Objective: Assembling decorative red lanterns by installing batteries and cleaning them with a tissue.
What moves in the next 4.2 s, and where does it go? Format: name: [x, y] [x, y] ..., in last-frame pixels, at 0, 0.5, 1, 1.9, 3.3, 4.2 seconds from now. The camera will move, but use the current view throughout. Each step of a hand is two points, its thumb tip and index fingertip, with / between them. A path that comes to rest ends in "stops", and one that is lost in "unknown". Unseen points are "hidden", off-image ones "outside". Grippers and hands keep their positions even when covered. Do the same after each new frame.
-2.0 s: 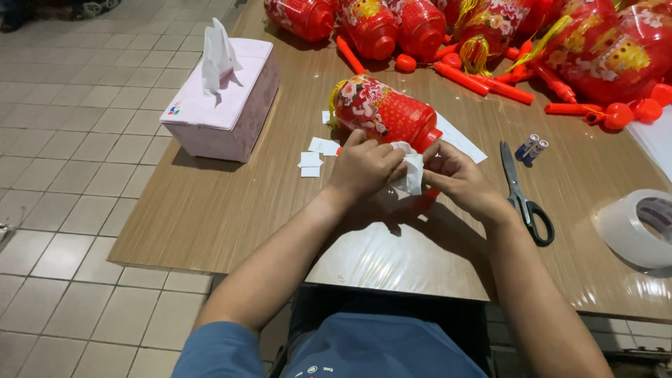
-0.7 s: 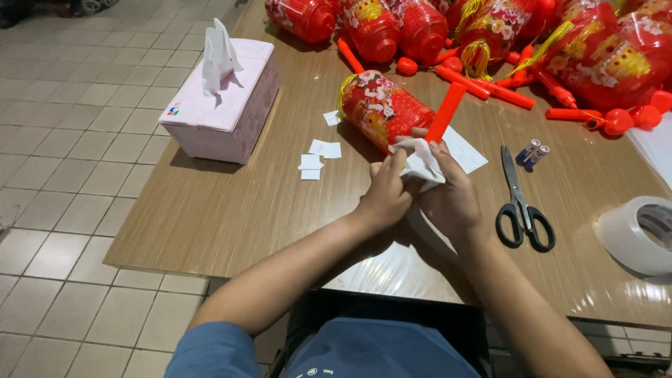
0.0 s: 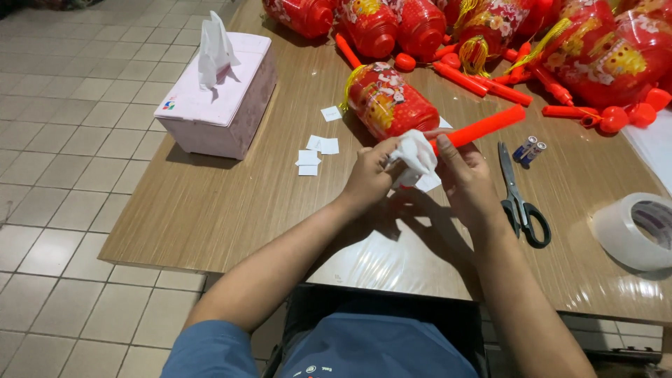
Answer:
red decorative lantern with attached stick handle: [390, 103] [390, 101] [394, 102] [389, 101] [369, 82] [364, 106]
crumpled white tissue: [414, 155] [385, 128] [394, 146] [366, 120] [384, 131] [418, 163]
left hand: [411, 163]/[414, 155] [379, 136]/[380, 119] [399, 152]/[389, 126] [374, 120]/[376, 118] [380, 149]/[377, 125] [401, 189]/[418, 143]
right hand: [442, 141]/[431, 134] [427, 147]/[410, 146] [387, 192]/[380, 189] [387, 180]/[386, 189] [434, 141]/[422, 167] [439, 125]/[395, 130]

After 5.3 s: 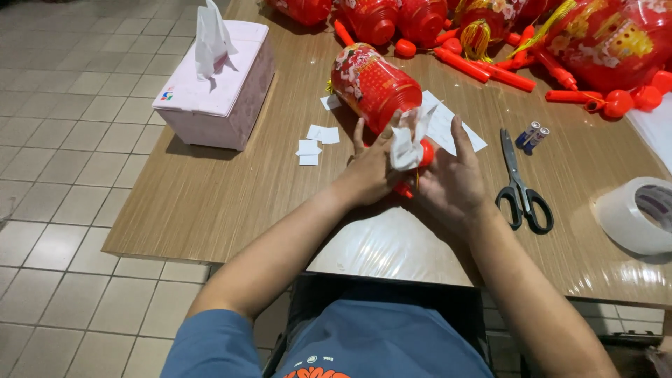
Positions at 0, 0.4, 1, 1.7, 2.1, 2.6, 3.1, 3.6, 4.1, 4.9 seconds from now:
crumpled white tissue: [407, 142] [410, 140] [428, 152] [408, 136] [417, 143] [409, 139] [410, 139] [402, 131] [419, 138] [416, 136]
left hand: [413, 168]/[420, 135] [414, 169]/[418, 130] [424, 181]/[439, 147] [414, 164]/[410, 120] [418, 167]/[426, 133] [412, 165]/[418, 126] [415, 175]/[416, 127] [392, 143]/[404, 124] [397, 168]/[425, 135] [407, 178]/[427, 148]
right hand: [459, 117]/[404, 128] [467, 113]/[407, 124] [466, 115]/[413, 117] [443, 114]/[382, 130] [447, 108]/[386, 135] [441, 113]/[379, 139] [461, 114]/[399, 126] [421, 139]/[409, 124] [437, 115]/[415, 134] [448, 114]/[412, 131]

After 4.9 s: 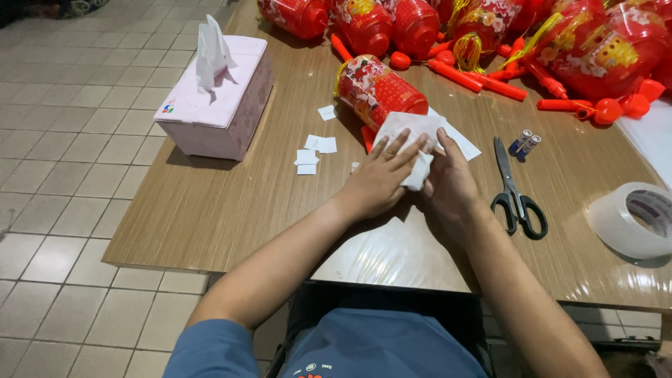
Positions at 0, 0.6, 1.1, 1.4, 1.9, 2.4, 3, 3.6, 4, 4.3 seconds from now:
red decorative lantern with attached stick handle: [379, 96] [372, 100] [373, 100] [375, 100] [374, 100] [381, 119] [404, 164] [397, 171] [391, 165] [389, 161]
crumpled white tissue: [410, 145] [405, 144] [408, 149] [404, 144] [412, 153] [329, 104] [369, 112] [363, 116] [403, 142] [376, 127]
left hand: [402, 186]/[421, 156] [398, 177]/[415, 149] [399, 187]/[421, 156] [397, 181]/[418, 146] [405, 193]/[431, 163] [327, 114]/[347, 127] [378, 140]/[376, 104] [363, 148]/[372, 130] [414, 185]/[411, 165] [398, 165]/[390, 145]
right hand: [439, 124]/[405, 140] [436, 126]/[403, 142] [435, 125]/[403, 142] [440, 129]/[404, 146] [429, 118]/[414, 135] [408, 155]/[406, 183] [444, 190]/[454, 193] [411, 222]/[420, 146] [410, 212]/[431, 150] [402, 219]/[419, 150]

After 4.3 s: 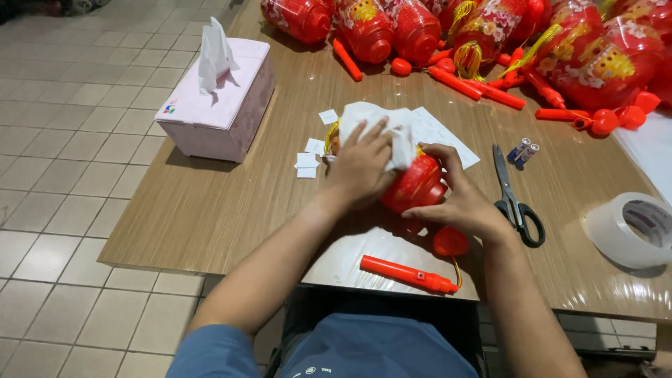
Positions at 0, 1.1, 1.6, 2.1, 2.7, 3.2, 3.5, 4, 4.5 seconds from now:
red decorative lantern with attached stick handle: [393, 166] [390, 163] [388, 162] [394, 171] [399, 179] [403, 174] [393, 168] [399, 170] [392, 165]
crumpled white tissue: [380, 132] [389, 138] [407, 155] [369, 131] [368, 129] [382, 134] [405, 153] [368, 124] [396, 143]
left hand: [401, 170]/[394, 150] [410, 174]/[404, 158] [428, 199]/[422, 173] [389, 162]/[387, 143] [382, 150]/[377, 137] [400, 168]/[395, 152] [432, 200]/[422, 172] [386, 155]/[383, 138] [413, 183]/[411, 160]
right hand: [405, 224]/[423, 155] [407, 218]/[427, 153] [412, 219]/[433, 153] [412, 225]/[422, 152] [414, 231]/[424, 155] [415, 232]/[433, 154] [414, 227]/[435, 150] [411, 206]/[437, 148] [406, 219]/[435, 146]

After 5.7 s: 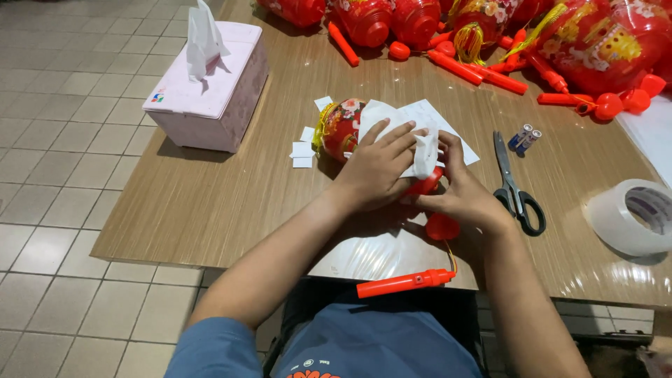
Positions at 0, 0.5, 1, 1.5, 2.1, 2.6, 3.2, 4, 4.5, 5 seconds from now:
red decorative lantern with attached stick handle: [380, 147] [384, 155] [390, 158] [383, 149] [381, 152] [388, 159] [381, 157] [384, 163] [383, 151] [380, 153]
crumpled white tissue: [401, 136] [338, 100] [356, 108] [408, 144] [404, 143] [345, 105] [369, 121] [370, 122] [407, 149] [406, 149]
left hand: [423, 175]/[417, 156] [353, 124]/[356, 102] [381, 136]/[376, 123] [431, 194]/[425, 164] [437, 195]/[422, 159] [371, 127]/[362, 116] [396, 152]/[387, 141] [398, 156]/[384, 141] [427, 202]/[416, 172] [435, 198]/[421, 170]
right hand: [405, 203]/[426, 134] [401, 214]/[418, 140] [404, 213]/[424, 142] [404, 211]/[429, 141] [410, 209]/[431, 143] [401, 219]/[422, 144] [400, 212]/[420, 143] [401, 217]/[415, 146] [427, 216]/[440, 154] [411, 224]/[426, 158]

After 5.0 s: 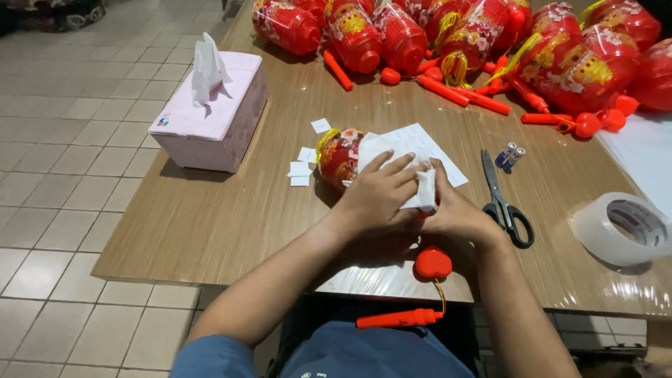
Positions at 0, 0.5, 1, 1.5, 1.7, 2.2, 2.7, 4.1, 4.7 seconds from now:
red decorative lantern with attached stick handle: [376, 172] [387, 184] [386, 185] [381, 175] [387, 180] [387, 181] [379, 173] stops
crumpled white tissue: [400, 168] [358, 133] [366, 144] [395, 160] [344, 134] [347, 135] [394, 160] [378, 148] [390, 154]
left hand: [429, 214]/[415, 188] [369, 156]/[363, 146] [383, 174]/[380, 162] [408, 195]/[407, 182] [364, 154]/[359, 143] [372, 154]/[361, 145] [410, 194]/[412, 176] [394, 181]/[394, 167] [411, 193]/[405, 175]
right hand: [407, 240]/[420, 177] [401, 232]/[411, 169] [403, 237]/[417, 166] [405, 233]/[427, 164] [400, 235]/[420, 161] [401, 234]/[421, 159] [404, 227]/[423, 163] [397, 231]/[416, 162] [400, 230]/[423, 161]

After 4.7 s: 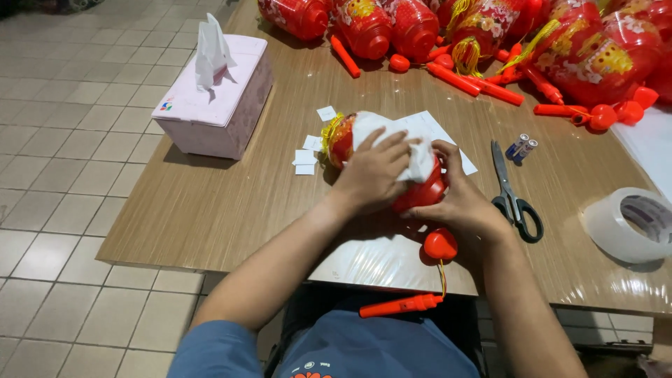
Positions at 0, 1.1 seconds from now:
crumpled white tissue: [395, 143] [339, 115]
left hand: [415, 183]/[410, 164] [360, 134]/[357, 123]

